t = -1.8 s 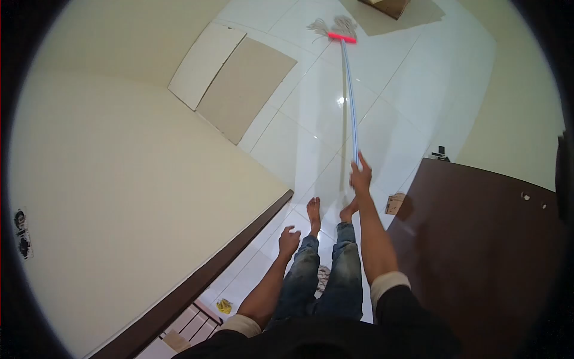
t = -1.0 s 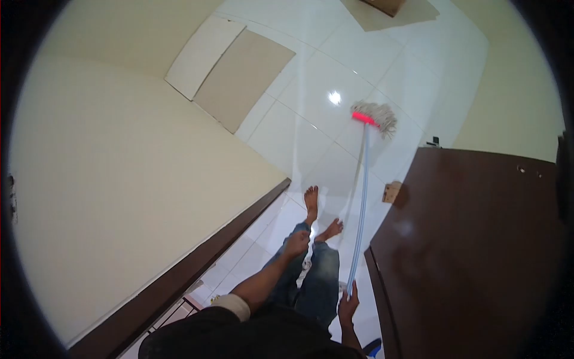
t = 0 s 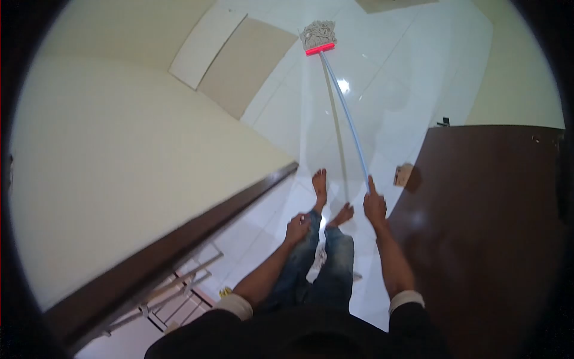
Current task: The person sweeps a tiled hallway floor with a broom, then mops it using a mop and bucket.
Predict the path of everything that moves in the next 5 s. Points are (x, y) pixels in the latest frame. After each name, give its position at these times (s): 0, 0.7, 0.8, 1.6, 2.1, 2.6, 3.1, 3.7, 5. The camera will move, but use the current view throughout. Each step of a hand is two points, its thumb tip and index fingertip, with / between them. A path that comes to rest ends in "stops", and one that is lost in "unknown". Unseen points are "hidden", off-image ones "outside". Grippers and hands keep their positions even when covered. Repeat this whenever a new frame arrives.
string mop with blue handle and red clamp: (345, 108) (331, 215) (309, 196) (335, 255) (325, 216) (323, 254) (335, 298) (389, 196) (397, 186)
left hand: (309, 220)/(308, 216) (330, 262)/(320, 250) (324, 238)/(307, 228) (323, 294)/(320, 281) (322, 220)/(310, 206) (321, 272)/(320, 268) (325, 322)/(321, 310) (302, 271)/(301, 263) (261, 262)/(262, 257)
right hand: (367, 195)/(373, 177) (344, 318)/(350, 307) (321, 292)/(328, 278) (300, 352)/(309, 345) (307, 293)/(316, 280) (327, 318)/(333, 309) outside/(321, 355) (365, 230)/(371, 225) (367, 235)/(378, 227)

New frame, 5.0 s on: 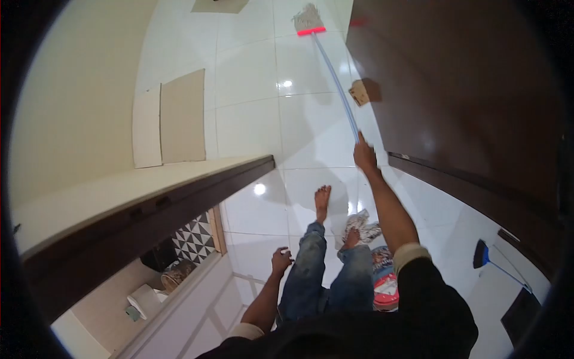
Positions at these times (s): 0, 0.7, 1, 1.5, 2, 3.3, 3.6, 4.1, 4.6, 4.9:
string mop with blue handle and red clamp: (337, 83) (374, 254) (337, 200) (351, 198) (383, 250) (439, 319) (454, 316) outside (328, 349) outside
left hand: (289, 251)/(288, 248) (392, 294)/(386, 293) (349, 229)/(332, 220) (364, 227)/(350, 221) (395, 282)/(387, 277) (426, 304)/(428, 298) (456, 320)/(450, 316) outside (267, 320)/(266, 315) (260, 308)/(260, 304)
right hand: (356, 146)/(361, 131) (405, 331)/(408, 322) (358, 269)/(360, 255) (375, 274)/(378, 261) (398, 328)/(404, 318) (452, 352)/(453, 341) (416, 326)/(437, 313) (384, 346)/(387, 338) (327, 345)/(326, 345) outside

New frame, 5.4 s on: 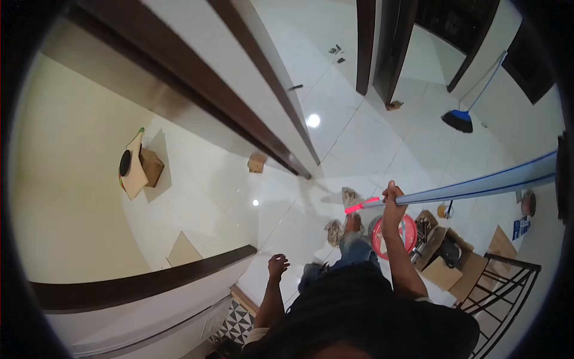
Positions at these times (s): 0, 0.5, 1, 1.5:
string mop with blue handle and red clamp: (387, 202) (428, 148) (375, 37) (324, 0)
left hand: (285, 255)/(284, 255) (325, 187)/(324, 189) (321, 74)/(320, 78) (307, 60)/(306, 62)
right hand: (392, 184)/(386, 196) (437, 134)/(428, 146) (378, 25)/(377, 34) outside/(324, 1)

